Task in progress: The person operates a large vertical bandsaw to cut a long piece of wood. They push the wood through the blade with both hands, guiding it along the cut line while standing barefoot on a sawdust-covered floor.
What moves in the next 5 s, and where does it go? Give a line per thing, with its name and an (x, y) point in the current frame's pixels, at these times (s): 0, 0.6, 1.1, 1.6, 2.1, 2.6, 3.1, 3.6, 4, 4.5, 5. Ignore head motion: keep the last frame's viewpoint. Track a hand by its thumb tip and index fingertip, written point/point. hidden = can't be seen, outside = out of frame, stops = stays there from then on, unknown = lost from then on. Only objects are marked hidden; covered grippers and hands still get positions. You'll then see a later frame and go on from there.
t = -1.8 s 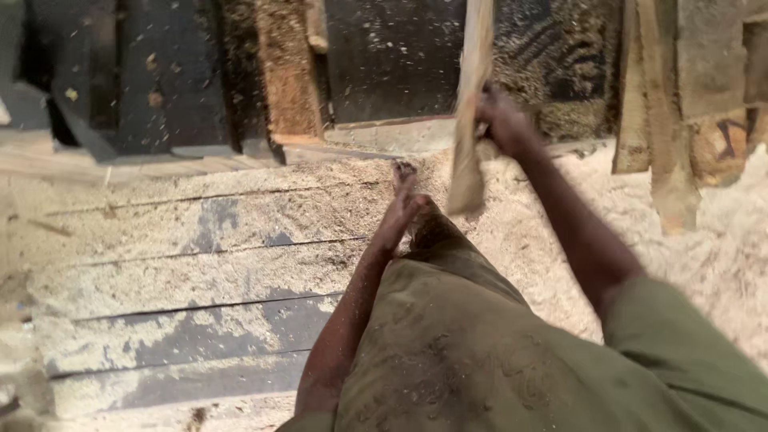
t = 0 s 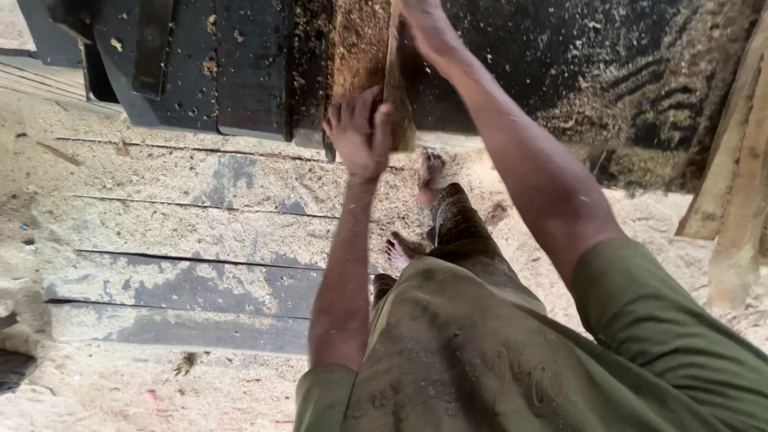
pale narrow wood slab: (397, 66) (395, 26) outside outside outside outside hidden hidden hidden hidden hidden
narrow bark-edged wood slab: hidden hidden hidden hidden hidden (555, 160) (528, 132) (400, 75) (394, 57) (396, 37) outside
left hand: (381, 109)/(372, 91) (386, 121)/(397, 101) (375, 24)/outside (376, 285)/(355, 260) (387, 240)/(369, 221) (487, 218)/(507, 225) (449, 262)/(431, 215) (400, 235)/(385, 215) (384, 195)/(365, 178) (388, 173)/(375, 161) (394, 102)/(381, 87)
right hand: outside (407, 66)/(403, 53) outside (621, 137)/(694, 103) (749, 124)/outside (522, 225)/(508, 203) (481, 158)/(474, 153) (386, 139)/(407, 110) (375, 77)/(412, 46) (369, 117)/(407, 70) (374, 40)/outside

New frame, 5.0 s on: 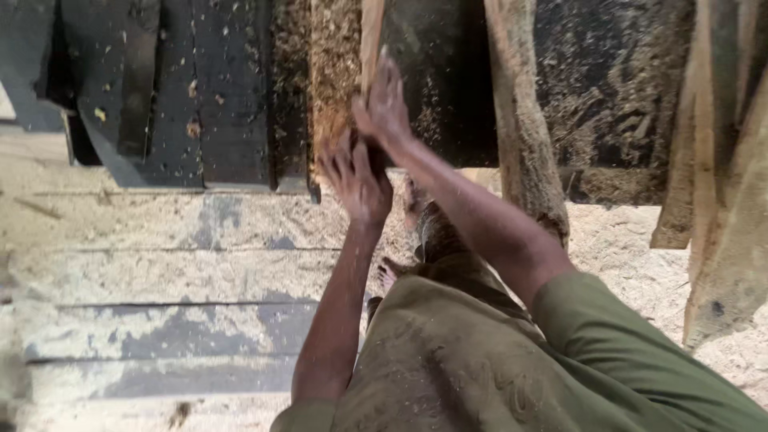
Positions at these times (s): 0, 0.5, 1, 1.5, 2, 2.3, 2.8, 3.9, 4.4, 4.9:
narrow bark-edged wood slab: (372, 48) (367, 100) (369, 62) (366, 36) (364, 45) hidden hidden hidden hidden hidden
thick square-ended wood slab: (524, 114) (524, 114) (524, 114) (524, 114) (526, 164) (532, 165) (538, 159) (454, 180) (440, 206) (413, 260)
left hand: (376, 146)/(363, 133) (366, 174)/(360, 142) (366, 149)/(367, 113) (378, 123)/(357, 86) (422, 284)/(409, 259) (484, 259)/(461, 217) (506, 265)/(476, 217) (402, 245)/(432, 251) (389, 271)/(411, 253) (388, 401)/(371, 354)
right hand: (352, 89)/(384, 38) (370, 108)/(387, 77) (375, 82)/(382, 61) (430, 87)/(458, 20) (508, 192)/(543, 135) (528, 176)/(544, 148) (543, 182)/(545, 182) (441, 209)/(453, 184) (428, 249)/(417, 235) (417, 190)/(437, 165)

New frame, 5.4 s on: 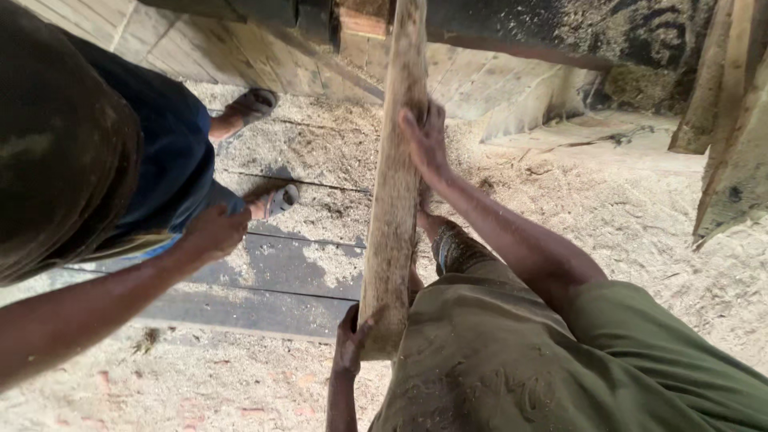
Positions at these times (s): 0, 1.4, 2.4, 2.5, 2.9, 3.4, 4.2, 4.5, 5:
thick square-ended wood slab: (397, 174) (408, 64) (419, 1) outside outside outside outside hidden hidden
left hand: (373, 320)/(360, 301) (382, 166)/(360, 170) (383, 83)/(378, 85) (387, 64)/(379, 69) (383, 1)/outside outside outside outside outside
right hand: (400, 115)/(421, 98) outside outside outside outside outside (518, 36)/(529, 4) (513, 34)/(526, 0) (526, 9)/outside

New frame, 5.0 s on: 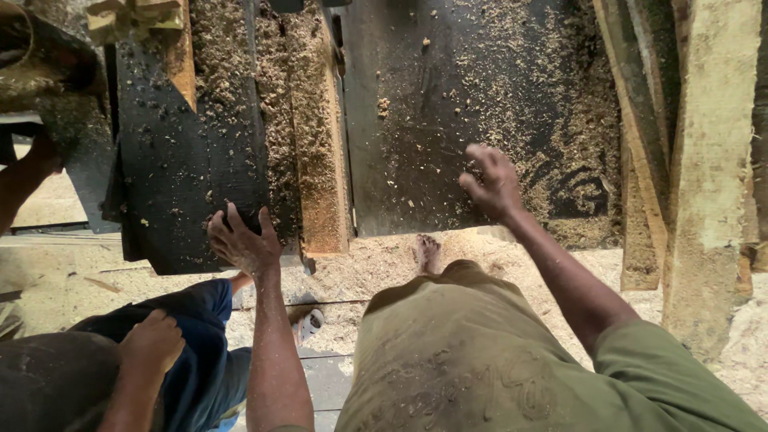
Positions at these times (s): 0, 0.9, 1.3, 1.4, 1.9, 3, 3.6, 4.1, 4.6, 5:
long wide plank with pointed end: (713, 162) (713, 162) (713, 162) (699, 234) (551, 289) (384, 345) outside (136, 404) (296, 402) (334, 372)
left hand: (263, 207)/(231, 204) (293, 227)/(245, 223) (402, 367)/(393, 356) (396, 394)/(385, 385) (455, 317)/(471, 297) outside outside outside outside outside
right hand: (465, 174)/(472, 146) (459, 245)/(456, 221) (640, 213)/(735, 182) (645, 219)/(733, 180) (549, 250)/(511, 231) (380, 353)/(402, 338) (290, 366)/(294, 352) (218, 221)/(223, 215) (307, 375)/(304, 364) (375, 223)/(365, 222)

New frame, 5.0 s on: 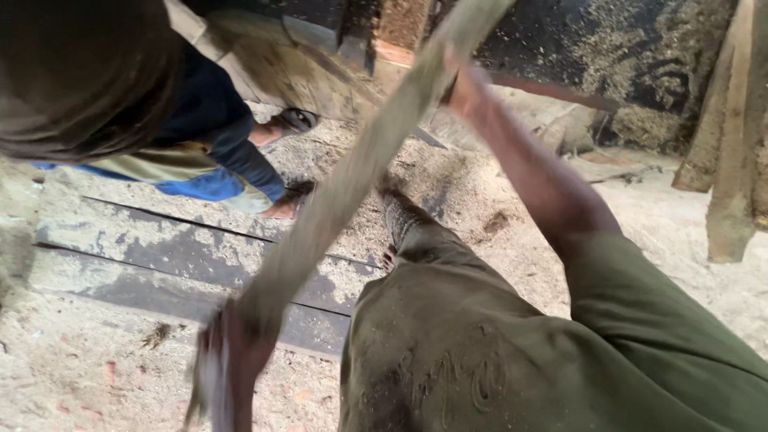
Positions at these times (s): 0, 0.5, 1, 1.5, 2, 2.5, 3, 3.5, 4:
long wide plank with pointed end: (366, 162) outside outside outside (192, 109) (426, 101) (422, 96) (440, 2) outside
left hand: (272, 317)/(234, 296) (303, 103)/(263, 66) (278, 68)/(246, 32) (334, 58)/(298, 21) (323, 174)/(291, 148) (383, 265)/(369, 227) (394, 231)/(393, 221) (412, 141)/(402, 140) (402, 153)/(372, 123)
right hand: (446, 51)/(425, 66) (361, 20)/(380, 10) outside (373, 0)/outside (356, 123)/(329, 34) (411, 84)/(406, 76) (420, 83)/(442, 61) outside (424, 19)/(450, 1)

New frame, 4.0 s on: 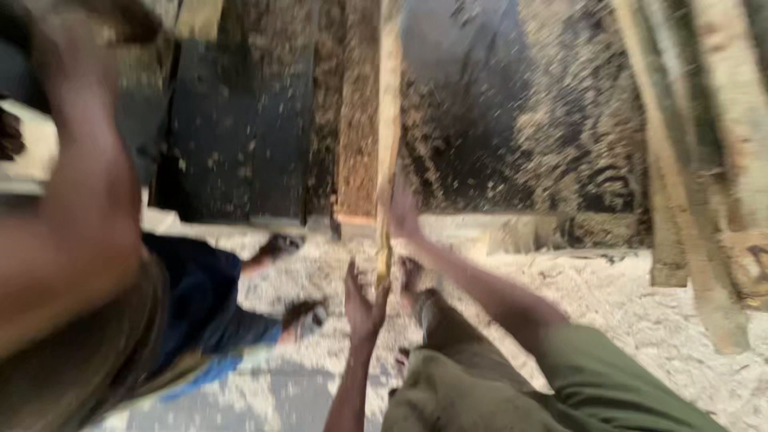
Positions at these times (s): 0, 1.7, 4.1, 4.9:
long wide plank with pointed end: (389, 108) (390, 172) (390, 172) hidden
left hand: (386, 287)/(352, 265) (375, 376)/(348, 368) (378, 346)/(363, 336) (386, 364)/(391, 338)
right hand: (378, 178)/(397, 153) (417, 198)/(412, 153) (700, 170)/(748, 139) (446, 315)/(451, 271)

